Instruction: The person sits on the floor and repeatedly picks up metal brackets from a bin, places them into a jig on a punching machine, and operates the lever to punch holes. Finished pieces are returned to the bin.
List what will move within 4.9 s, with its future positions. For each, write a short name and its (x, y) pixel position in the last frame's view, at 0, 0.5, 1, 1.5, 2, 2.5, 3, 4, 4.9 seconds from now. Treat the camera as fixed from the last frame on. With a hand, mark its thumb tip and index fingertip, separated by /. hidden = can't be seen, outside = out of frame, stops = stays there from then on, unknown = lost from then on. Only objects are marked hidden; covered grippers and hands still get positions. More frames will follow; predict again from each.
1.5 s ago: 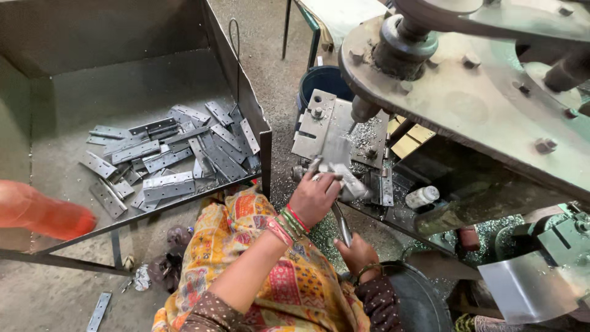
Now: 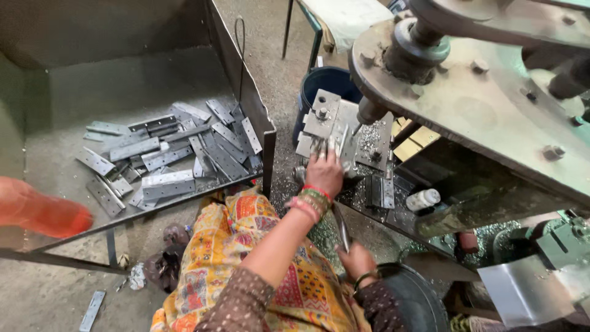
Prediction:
steel hinge bracket with holes: (343, 140) (345, 135) (348, 125) (349, 119) (350, 117) (350, 112) (350, 112) (350, 112) (351, 101)
steel hinge bracket with holes: (168, 185) (168, 185) (168, 185) (168, 185) (168, 185) (168, 185) (181, 181) (342, 153) (345, 135)
curved metal machine lever: (342, 229) (337, 232) (335, 233) (338, 232) (336, 230) (355, 219) (358, 218) (346, 225) (339, 232)
left hand: (336, 166)/(332, 161) (335, 165)/(333, 161) (337, 159)/(337, 153) (341, 147)/(340, 147) (341, 143)/(340, 139) (243, 158)/(238, 150) (166, 180)/(159, 170) (343, 176)/(348, 160) (340, 155)/(336, 146)
right hand: (332, 249)/(341, 251) (333, 247)/(342, 244) (333, 245)/(343, 240) (336, 247)/(344, 248) (331, 245)/(340, 239) (344, 242)/(360, 247) (351, 239)/(364, 250) (340, 241)/(356, 244) (334, 248)/(345, 248)

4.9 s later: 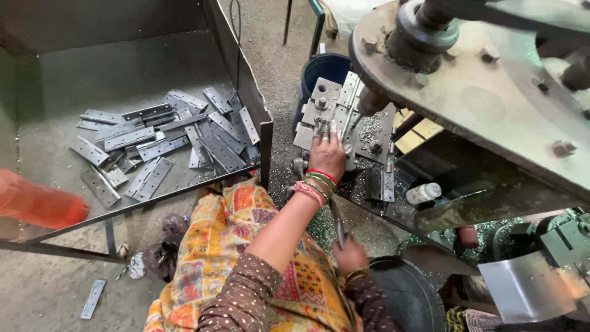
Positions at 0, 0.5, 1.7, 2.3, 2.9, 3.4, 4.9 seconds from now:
steel hinge bracket with holes: (344, 125) (342, 132) (347, 111) (345, 123) (344, 153) (343, 150) (343, 127)
left hand: (339, 146)/(335, 137) (335, 151)/(332, 145) (337, 141)/(336, 141) (335, 153)/(332, 153) (351, 160)/(351, 154) (338, 171)/(334, 153) (340, 146)/(333, 139)

